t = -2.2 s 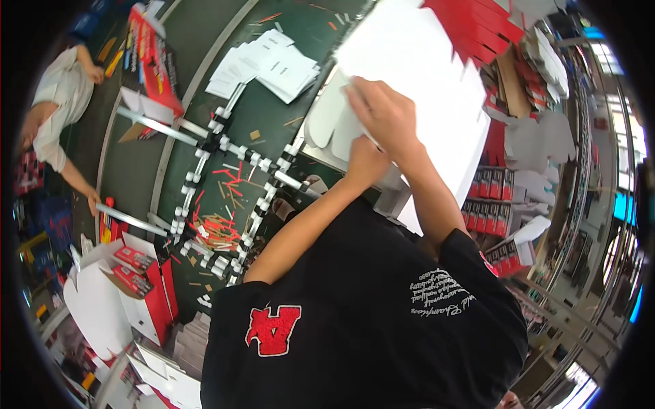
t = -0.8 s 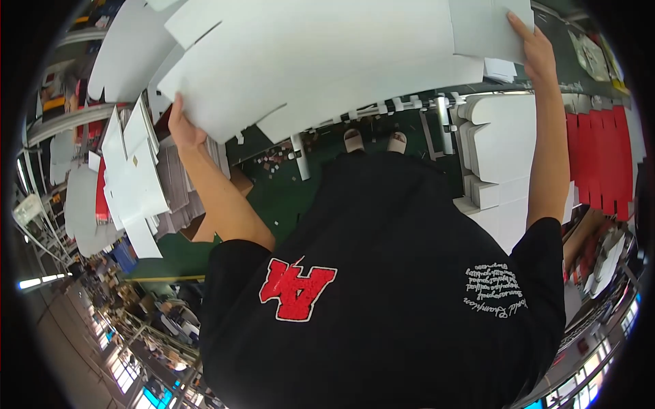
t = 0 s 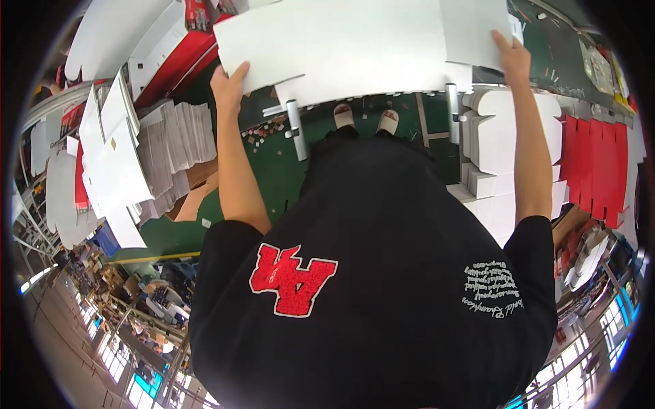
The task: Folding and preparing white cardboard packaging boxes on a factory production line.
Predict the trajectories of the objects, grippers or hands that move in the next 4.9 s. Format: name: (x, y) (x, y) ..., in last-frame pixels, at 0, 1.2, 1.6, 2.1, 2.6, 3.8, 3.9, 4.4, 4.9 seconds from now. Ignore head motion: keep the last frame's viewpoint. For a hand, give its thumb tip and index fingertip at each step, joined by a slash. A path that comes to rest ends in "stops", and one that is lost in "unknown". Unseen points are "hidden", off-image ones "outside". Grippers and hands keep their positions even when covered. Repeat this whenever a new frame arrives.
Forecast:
white and red cardboard box blank: (363, 31) (352, 23) (354, 26) (359, 39) (361, 77) (355, 29) (348, 26) (345, 25) (355, 26)
left hand: (249, 63)/(239, 62) (336, 54)/(316, 25) (350, 73)/(330, 35) (362, 75)/(335, 42) (363, 86)/(352, 69) (309, 95)/(267, 61) (312, 98)/(264, 67) (322, 89)/(304, 68) (310, 54)/(300, 60)
right hand: (496, 30)/(499, 35) (395, 51)/(407, 18) (380, 63)/(391, 29) (368, 66)/(385, 37) (367, 69)/(369, 60) (373, 56)/(370, 31) (343, 35)/(328, 8) outside outside

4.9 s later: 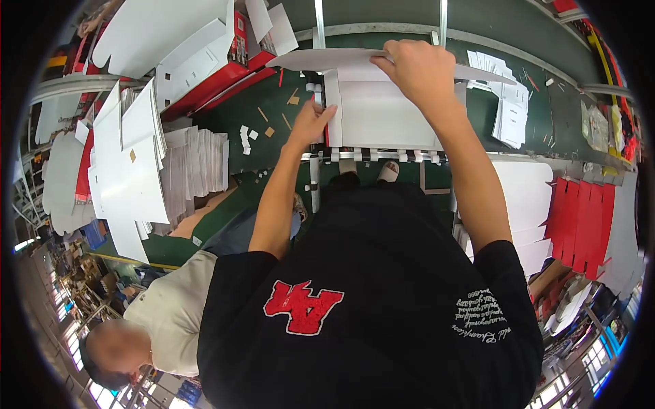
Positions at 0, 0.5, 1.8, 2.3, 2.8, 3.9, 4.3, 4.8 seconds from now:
white and red cardboard box blank: (384, 94) (378, 108) (413, 96) (380, 90) (378, 93) (373, 104) (392, 94) (433, 89)
left hand: (336, 109)/(325, 111) (332, 113)/(324, 104) (436, 66)/(427, 56) (431, 153)/(433, 126) (433, 147)/(431, 114) (448, 101)/(448, 97) (478, 57)/(441, 69) (422, 94)/(409, 95)
right hand: (380, 60)/(400, 58) (382, 79)/(399, 79) (436, 129)/(446, 117) (441, 125)/(444, 114) (445, 123)/(442, 115) (424, 118)/(439, 106) (433, 114)/(447, 104) (430, 116)/(439, 107)

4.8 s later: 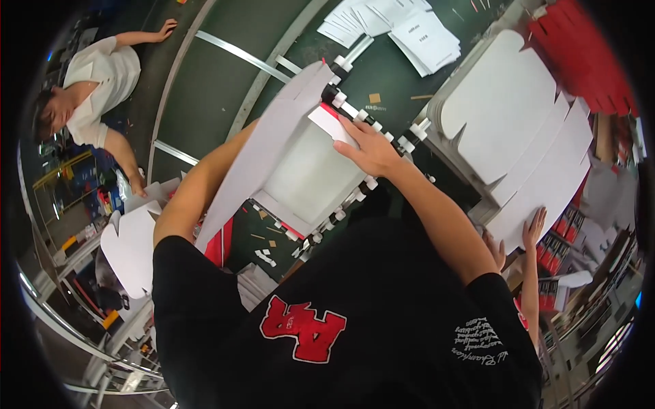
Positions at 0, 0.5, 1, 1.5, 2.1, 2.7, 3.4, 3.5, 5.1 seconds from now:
white and red cardboard box blank: (297, 158) (294, 162) (287, 172) (286, 181) (295, 166) (290, 210) stops
left hand: (305, 158)/(308, 153) (305, 161)/(306, 157) (265, 120)/(266, 128) (280, 212)/(280, 215) (287, 190)/(275, 191) (311, 237)/(302, 235) (310, 260)/(295, 249) (308, 261)/(290, 250) (314, 263)/(321, 259)
right hand: (341, 146)/(348, 118) (340, 140)/(349, 119) (359, 122)/(355, 98) (352, 119)/(347, 92) (355, 241)/(354, 229) (351, 257)/(357, 251) (335, 271)/(331, 269) (334, 277)/(330, 275) (255, 332)/(256, 337)

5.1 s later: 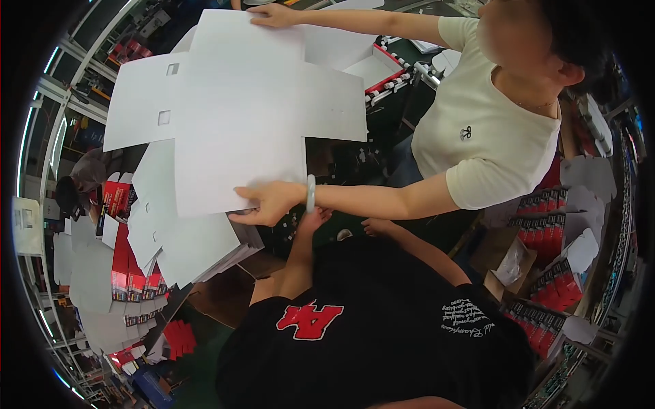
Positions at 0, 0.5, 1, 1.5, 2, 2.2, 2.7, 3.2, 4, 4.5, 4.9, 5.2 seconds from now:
white cross-shaped cardboard insert: hidden hidden (220, 197) (219, 172) (187, 182) stops
left hand: (323, 196)/(330, 198) (309, 218)/(316, 217) (294, 230)/(300, 229) (312, 153)/(321, 144) (270, 164)/(280, 158) (324, 192)/(326, 190) (313, 187)/(303, 185) (320, 187)/(292, 174) unknown
right hand: (244, 198)/(237, 213) (206, 234)/(200, 245) (185, 199)/(175, 211) (405, 248)/(406, 250) (415, 254)/(418, 256) (418, 255)/(419, 257) (414, 252)/(413, 254) (408, 233)/(411, 236) (418, 239)/(417, 239) (416, 230)/(417, 229) (410, 222)/(413, 224) (406, 221)/(411, 223)

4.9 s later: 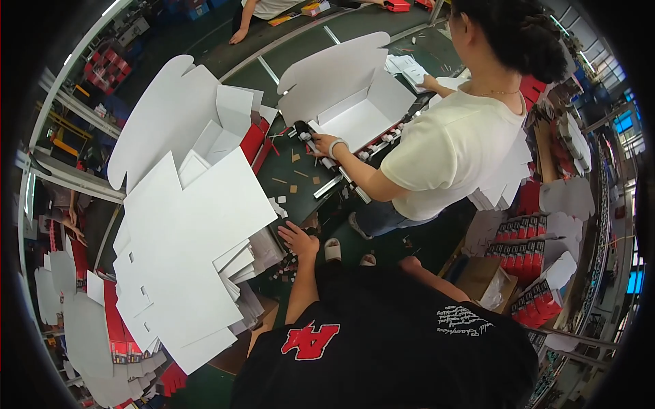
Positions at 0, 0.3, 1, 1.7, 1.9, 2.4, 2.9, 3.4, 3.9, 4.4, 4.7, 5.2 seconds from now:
right hand: (402, 264)/(404, 265) (397, 263)/(401, 263) (398, 267)/(403, 267) (397, 267)/(401, 268) (399, 269)/(401, 268) (398, 263)/(401, 263) (399, 266)/(403, 267) (402, 269)/(404, 268) (401, 275)/(403, 274) (404, 285)/(406, 283) stops

